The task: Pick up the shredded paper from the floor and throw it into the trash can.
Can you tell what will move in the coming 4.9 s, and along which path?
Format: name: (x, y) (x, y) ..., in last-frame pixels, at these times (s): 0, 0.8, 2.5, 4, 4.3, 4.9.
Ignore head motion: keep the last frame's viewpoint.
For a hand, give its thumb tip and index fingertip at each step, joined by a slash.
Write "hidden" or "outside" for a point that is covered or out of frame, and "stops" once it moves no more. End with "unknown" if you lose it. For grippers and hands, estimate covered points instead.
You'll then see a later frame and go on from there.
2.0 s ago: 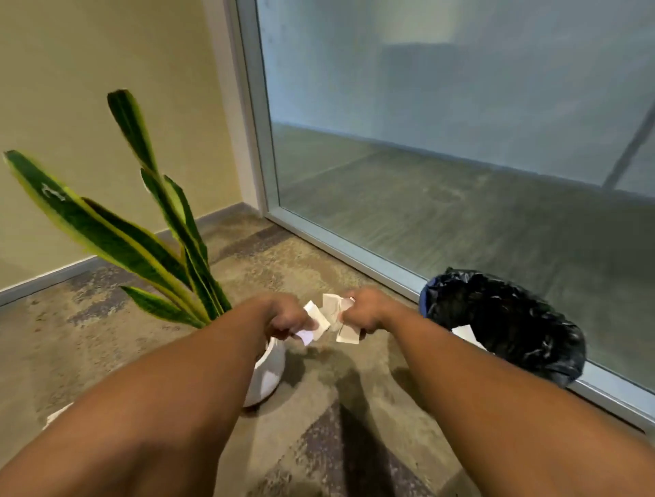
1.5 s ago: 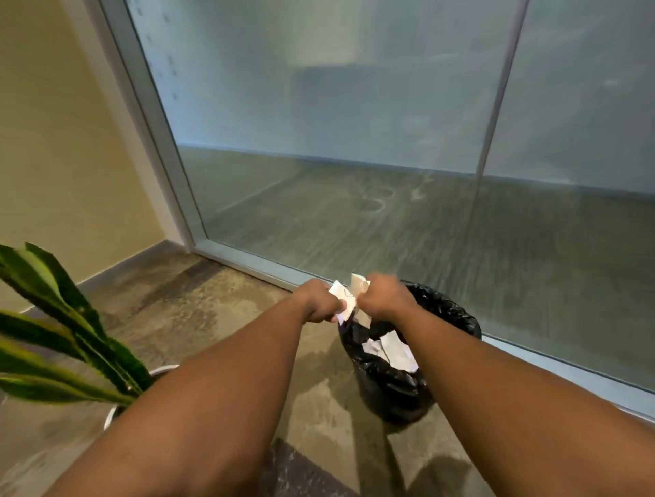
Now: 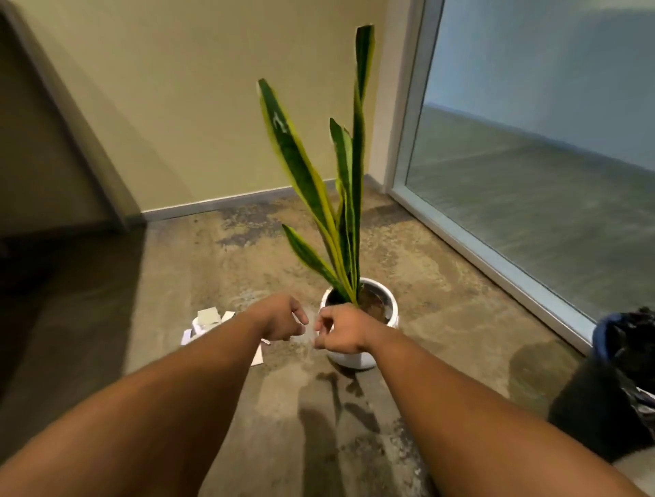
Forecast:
bunch of white and beige paper scraps: (227, 336) (220, 343) (263, 358) (575, 302) (630, 333) outside
left hand: (303, 329)/(306, 325) (214, 359)/(198, 338) (243, 363)/(232, 356) (624, 321)/(591, 313) outside (576, 319)/(587, 327)
right hand: (312, 344)/(317, 334) (232, 368)/(238, 327) (278, 353)/(274, 350) (648, 316)/(647, 313) outside (578, 317)/(586, 322)

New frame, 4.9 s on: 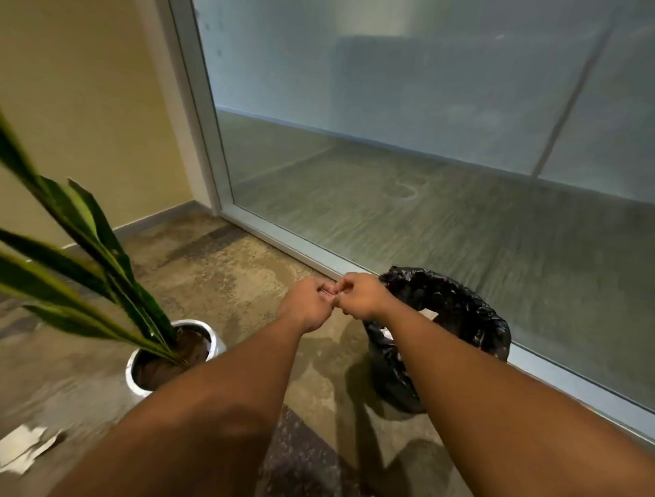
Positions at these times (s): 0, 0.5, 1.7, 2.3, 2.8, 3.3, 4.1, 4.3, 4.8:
small beige paper scraps: (25, 448) (25, 448) (15, 463) (20, 478) (25, 486) (47, 451) (48, 456) stops
left hand: (325, 301)/(330, 305) (155, 392)/(165, 391) outside outside outside outside outside outside outside
right hand: (323, 300)/(330, 301) (175, 395)/(174, 389) (5, 495)/outside outside (3, 494)/(4, 485) (28, 457)/(13, 453) (33, 464)/(15, 468) stops

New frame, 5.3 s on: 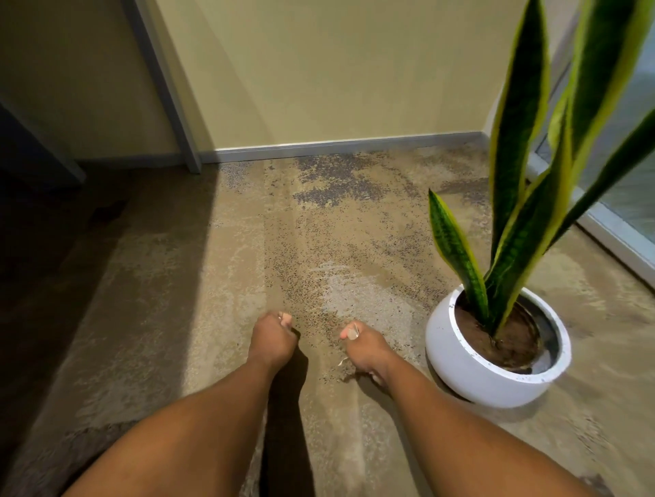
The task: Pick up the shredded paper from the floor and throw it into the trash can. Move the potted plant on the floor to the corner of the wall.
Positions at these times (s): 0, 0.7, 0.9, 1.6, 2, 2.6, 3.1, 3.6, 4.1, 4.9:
small white paper scraps: (280, 321) (409, 375) (461, 401) outside outside outside stops
small beige paper scraps: (352, 338) (431, 375) (486, 388) outside outside outside stops
left hand: (284, 323)/(290, 325) (439, 397)/(433, 408) (514, 433)/(503, 434) outside outside outside outside outside (571, 346)/(557, 356) (458, 305)/(475, 315)
right hand: (348, 345)/(338, 338) (446, 394)/(441, 385) (527, 421)/(509, 410) outside outside outside outside outside (638, 362)/(629, 360) (553, 319)/(524, 316)

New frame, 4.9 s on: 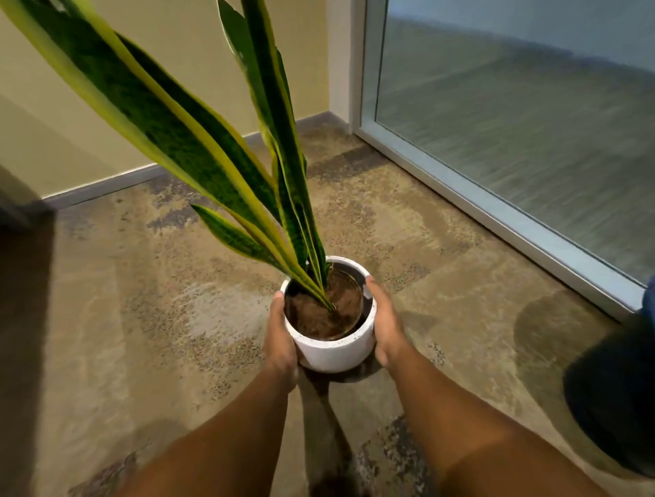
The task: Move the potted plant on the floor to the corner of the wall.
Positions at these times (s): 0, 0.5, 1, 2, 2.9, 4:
snake plant in a white pot: (322, 292) (324, 296) (332, 247) hidden outside (306, 43)
left hand: (284, 295)/(311, 296) (285, 295)/(316, 295) (279, 243)/(315, 249) unknown
right hand: (361, 280)/(355, 280) (361, 286)/(347, 292) (382, 236)/(366, 248) unknown

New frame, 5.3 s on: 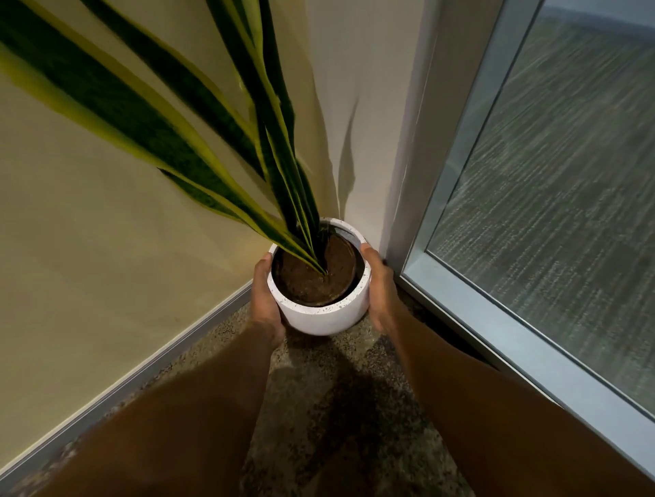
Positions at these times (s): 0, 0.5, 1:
right hand: (357, 246)/(354, 254) (358, 237)/(361, 255) (362, 237)/(372, 256)

